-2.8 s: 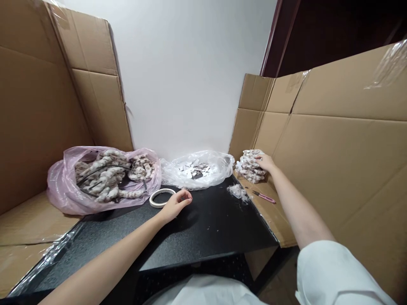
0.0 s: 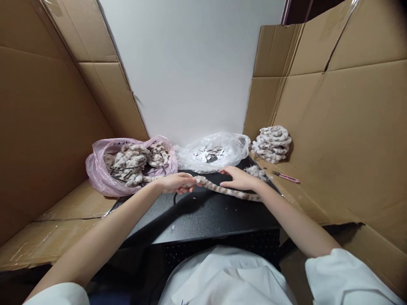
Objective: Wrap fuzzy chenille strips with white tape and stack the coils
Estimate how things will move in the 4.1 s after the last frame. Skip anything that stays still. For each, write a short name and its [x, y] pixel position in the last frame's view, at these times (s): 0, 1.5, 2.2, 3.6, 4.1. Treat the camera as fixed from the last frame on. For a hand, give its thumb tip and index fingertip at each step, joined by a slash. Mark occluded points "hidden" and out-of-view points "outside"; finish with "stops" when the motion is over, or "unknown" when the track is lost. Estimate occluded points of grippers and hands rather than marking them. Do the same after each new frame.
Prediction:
fuzzy white and brown chenille strip: [219, 189] [234, 190] [237, 189] [238, 185] [238, 184]
left hand: [200, 179]/[201, 187] [187, 189]/[186, 191] [189, 198]/[189, 201] [194, 196]/[192, 196] [193, 197]/[191, 199]
right hand: [220, 186]/[217, 175] [195, 198]/[197, 198] [196, 196]/[197, 198] stops

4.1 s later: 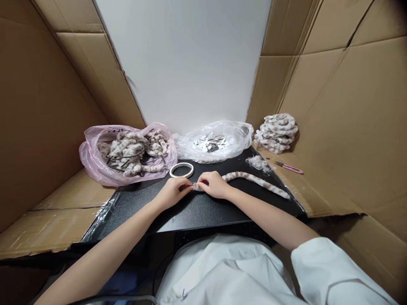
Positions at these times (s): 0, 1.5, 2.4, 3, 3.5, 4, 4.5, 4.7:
fuzzy white and brown chenille strip: [240, 175] [240, 175] [239, 175] [239, 175] [230, 178] [216, 177] [205, 170] [201, 172]
left hand: [194, 187]/[192, 190] [192, 188]/[187, 189] [194, 191]/[190, 188] [193, 192]/[189, 192] [184, 180]/[179, 182] [173, 172]/[169, 175] [161, 162]/[155, 166] [152, 159]/[147, 163]
right hand: [199, 184]/[199, 187] [196, 183]/[197, 186] [193, 187]/[194, 190] [193, 186]/[195, 190] [200, 183]/[198, 182] [215, 179]/[213, 179] [249, 171]/[248, 173] [245, 177]/[247, 175]

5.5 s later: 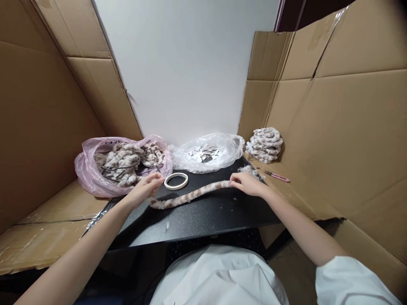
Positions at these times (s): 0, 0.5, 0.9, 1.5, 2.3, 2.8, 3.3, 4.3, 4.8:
fuzzy white and brown chenille strip: [193, 195] [202, 195] [199, 201] [195, 203] [192, 208] stops
left hand: [167, 179]/[163, 182] [209, 178]/[207, 182] [211, 179]/[212, 186] [208, 176]/[204, 187] [210, 182]/[209, 191] [209, 179]/[206, 187] [209, 183]/[205, 189] [208, 179]/[204, 189] [207, 177]/[204, 186]
right hand: [230, 184]/[231, 186] [210, 169]/[211, 167] [209, 173]/[208, 174] [205, 183]/[206, 182] [208, 187]/[208, 184] [205, 185]/[205, 179] [204, 188]/[207, 184] [204, 189]/[207, 186] [206, 183]/[207, 177]

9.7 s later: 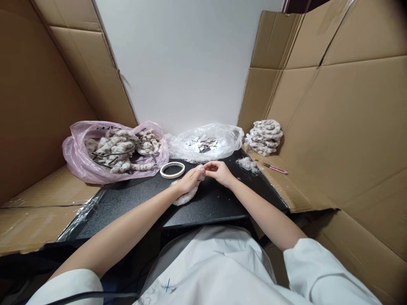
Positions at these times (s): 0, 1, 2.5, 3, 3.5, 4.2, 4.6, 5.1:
fuzzy white and brown chenille strip: [189, 196] [189, 196] [178, 185] [181, 189] [185, 191] stops
left hand: [206, 168]/[201, 176] [205, 170]/[200, 179] [198, 166]/[198, 170] [202, 169]/[200, 175] [206, 169]/[205, 176] [205, 169]/[203, 175] [203, 164]/[200, 171] [205, 167]/[203, 174]
right hand: [201, 174]/[203, 169] [201, 175]/[204, 172] [207, 165]/[208, 162] [204, 167]/[205, 165] [206, 164]/[207, 166] [201, 172]/[203, 173] [203, 168]/[203, 162] [201, 172]/[204, 171]

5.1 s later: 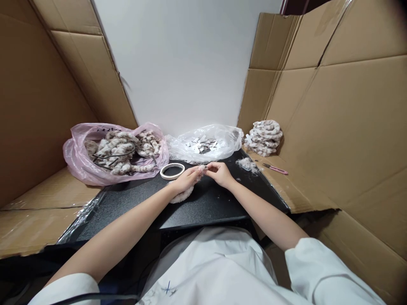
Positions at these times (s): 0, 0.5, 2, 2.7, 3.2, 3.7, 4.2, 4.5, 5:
fuzzy white and brown chenille strip: [186, 194] [185, 194] [187, 175] [186, 171] [191, 175] [192, 173] stops
left hand: [205, 168]/[203, 175] [205, 168]/[204, 174] [203, 167]/[197, 175] [197, 160]/[192, 170] [205, 171]/[197, 178] [204, 171]/[195, 178] [203, 169]/[195, 177] stops
right hand: [200, 173]/[204, 172] [202, 169]/[202, 169] [222, 152]/[223, 151] [221, 154]/[217, 155] [219, 150]/[217, 156] [238, 147]/[232, 150] [219, 155]/[222, 161] [229, 153]/[228, 154] [221, 156]/[220, 159]

